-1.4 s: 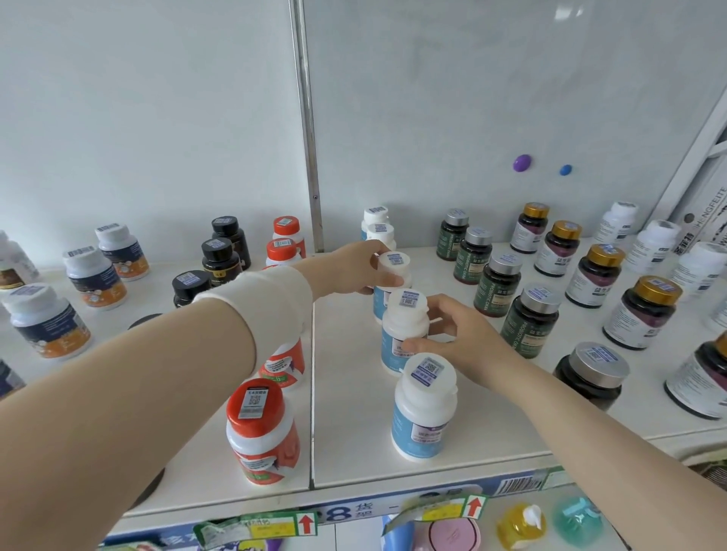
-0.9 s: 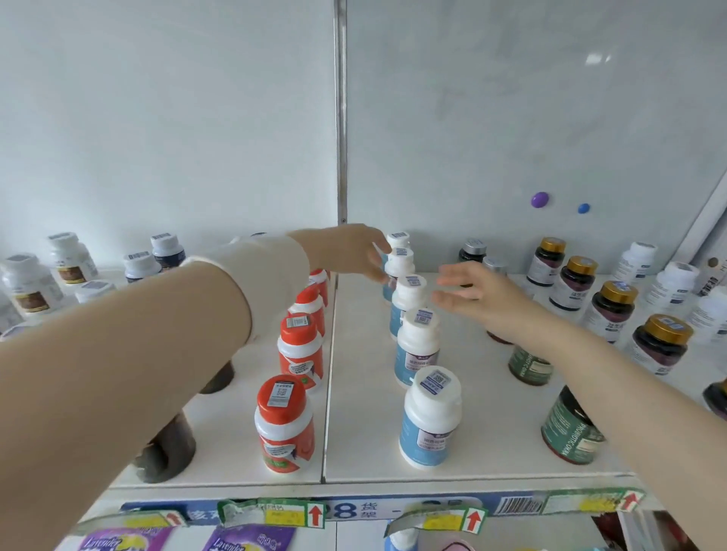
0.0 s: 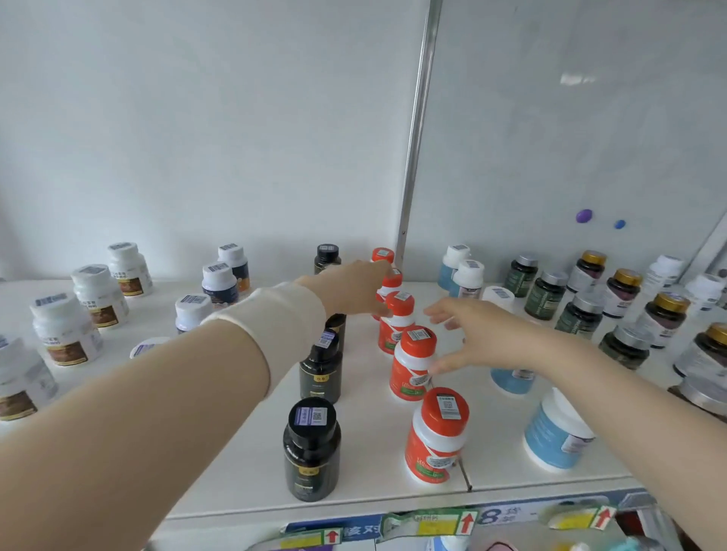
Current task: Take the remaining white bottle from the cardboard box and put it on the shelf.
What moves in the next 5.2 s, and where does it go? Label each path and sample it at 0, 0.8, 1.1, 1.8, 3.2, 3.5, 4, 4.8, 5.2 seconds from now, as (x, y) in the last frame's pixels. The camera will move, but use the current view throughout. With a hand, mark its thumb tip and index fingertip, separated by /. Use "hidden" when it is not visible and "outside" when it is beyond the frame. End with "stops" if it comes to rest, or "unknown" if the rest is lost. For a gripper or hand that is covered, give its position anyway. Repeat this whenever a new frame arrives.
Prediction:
white bottle with navy and orange label: (149, 350) (149, 350) (149, 350) (149, 350) (149, 350) (149, 350) (149, 350) (156, 377) (185, 369)
left hand: (391, 315)/(391, 277) (411, 319)/(402, 293) (406, 316)/(404, 293) (321, 288)/(333, 261) (336, 319)/(335, 308) (328, 312)/(332, 277) (146, 289)/(176, 262) (199, 319)/(213, 293) (209, 322)/(218, 298)
right hand: (420, 371)/(417, 307) (412, 372)/(414, 340) (409, 371)/(413, 338) (387, 307)/(393, 271) (317, 370)/(332, 332) (314, 351)/(337, 306) (231, 325)/(240, 275) (143, 390)/(160, 353) (165, 383)/(181, 350)

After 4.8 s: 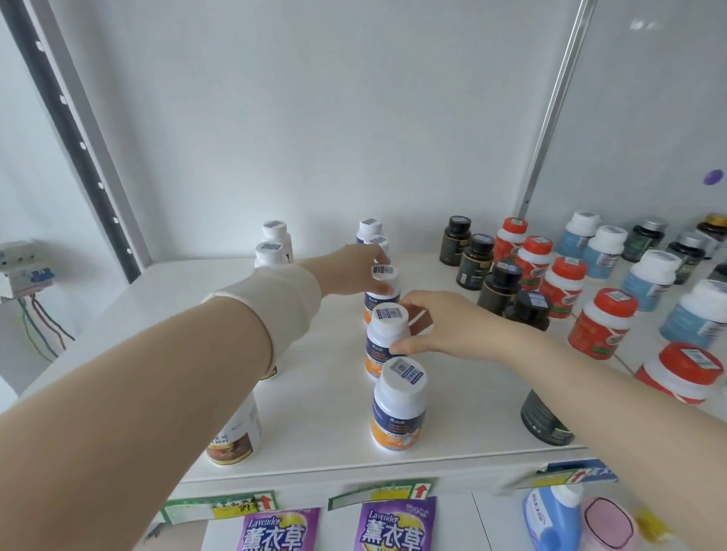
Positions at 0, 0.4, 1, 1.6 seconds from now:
left hand: (389, 288)/(385, 264) (399, 290)/(392, 268) (289, 256)/(298, 236) (235, 301)/(252, 266)
right hand: (385, 349)/(385, 317) (400, 343)/(394, 314) (348, 288)/(349, 245) (259, 350)/(273, 298)

